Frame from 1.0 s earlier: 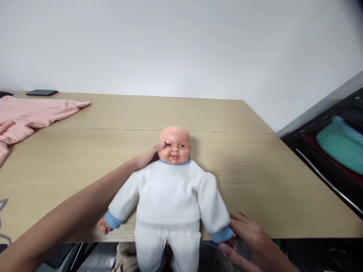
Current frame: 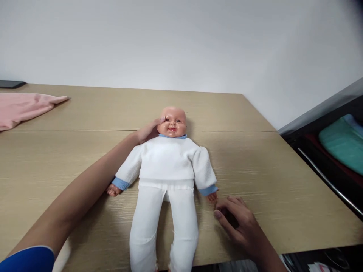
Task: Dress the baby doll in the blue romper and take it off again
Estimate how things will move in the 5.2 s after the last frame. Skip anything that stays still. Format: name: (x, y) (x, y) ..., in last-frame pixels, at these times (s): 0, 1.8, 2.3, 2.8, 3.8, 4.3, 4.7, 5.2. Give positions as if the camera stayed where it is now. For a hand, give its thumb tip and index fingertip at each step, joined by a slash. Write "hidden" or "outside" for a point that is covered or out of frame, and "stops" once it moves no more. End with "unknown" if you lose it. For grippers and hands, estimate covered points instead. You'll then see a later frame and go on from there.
baby doll in white outfit: (167, 174) (168, 149) stops
blue elephant romper: hidden hidden hidden outside hidden (169, 245) (170, 232) (153, 243)
left hand: (165, 117)/(176, 127) (184, 240)/(188, 219) unknown

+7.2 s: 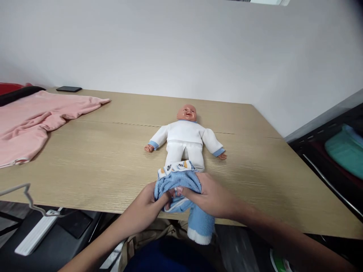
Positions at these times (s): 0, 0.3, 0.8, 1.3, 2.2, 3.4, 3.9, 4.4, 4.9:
blue elephant romper: (184, 193) (184, 208) (181, 207) (180, 194) (180, 185) (183, 180) (189, 176) (196, 177) (199, 183)
left hand: (174, 189)/(165, 205) (178, 213)/(179, 209) (167, 201)/(164, 208) (165, 190)/(169, 180) (163, 181)/(160, 179) (165, 180)/(170, 168) (172, 167)/(170, 154) (196, 165)/(190, 156) (190, 191)/(190, 184)
right hand: (177, 189)/(180, 194) (183, 207)/(178, 200) (177, 199)/(179, 188) (182, 195)/(176, 177) (179, 188)/(179, 175) (184, 184)/(184, 172) (201, 173)/(200, 167) (211, 169)/(214, 171) (210, 176)/(207, 177)

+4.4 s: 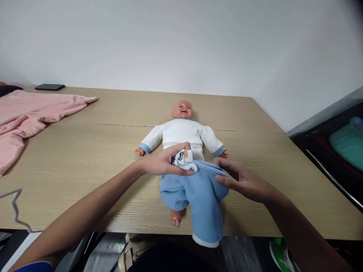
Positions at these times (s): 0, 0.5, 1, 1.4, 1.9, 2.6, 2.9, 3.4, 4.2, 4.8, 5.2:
blue elephant romper: (195, 189) (198, 197) (191, 195) (195, 187) (199, 182) (201, 182) (199, 188) (200, 199) (205, 196) (202, 204) (205, 199)
left hand: (195, 176)/(187, 163) (188, 210)/(188, 197) (202, 176)/(205, 182) (186, 183)/(190, 184) (188, 203)/(195, 194) (198, 186)/(196, 185) (202, 191)/(201, 189) (196, 202)/(182, 195) (197, 191)/(201, 183) (189, 202)/(206, 187) (196, 195)/(209, 187)
right hand: (212, 180)/(215, 179) (211, 188)/(208, 187) (208, 206)/(208, 202) (210, 185)/(200, 184) (206, 198)/(200, 190) (207, 185)/(206, 182) (204, 190)/(208, 181) (205, 204)/(207, 211) (206, 201)/(206, 187) (200, 212)/(201, 193) (208, 204)/(209, 191)

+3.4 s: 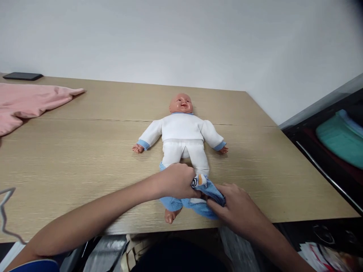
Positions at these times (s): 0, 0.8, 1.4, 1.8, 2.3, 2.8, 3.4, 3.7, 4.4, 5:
blue elephant romper: (204, 193) (209, 191) (207, 198) (209, 193) (209, 187) (212, 185) (211, 183) (212, 180) (208, 177) (208, 172)
left hand: (201, 197)/(186, 191) (201, 186)/(205, 178) (194, 197)/(211, 182) (201, 190)/(214, 181) (197, 188)/(223, 177) (201, 187)/(226, 167) (203, 187)/(221, 171) (204, 187)/(213, 176) (205, 192)/(216, 172) (207, 180)/(217, 166)
right hand: (210, 198)/(212, 205) (211, 196)/(209, 182) (205, 207)/(204, 188) (211, 198)/(212, 185) (214, 186)/(212, 187) (213, 193)/(218, 183) (217, 188)/(217, 181) (216, 188)/(212, 182) (210, 188)/(210, 178) (220, 177)/(216, 175)

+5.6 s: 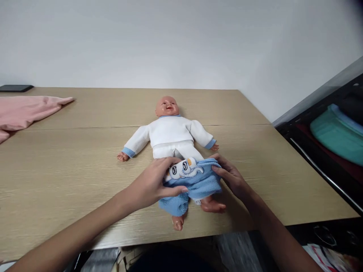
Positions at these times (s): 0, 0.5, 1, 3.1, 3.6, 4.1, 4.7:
baby doll in white outfit: (172, 140) (172, 140) (172, 140) (175, 140) (175, 143) (174, 145) (174, 149)
blue elephant romper: (188, 181) (183, 175) (179, 164) (177, 156) (177, 158) (176, 161) (174, 164)
left hand: (189, 189)/(183, 165) (156, 167)/(156, 167) (155, 143)/(153, 146) (152, 149)/(155, 152) unknown
right hand: (211, 166)/(209, 168) (199, 148)/(202, 152) (192, 136)/(192, 137) unknown

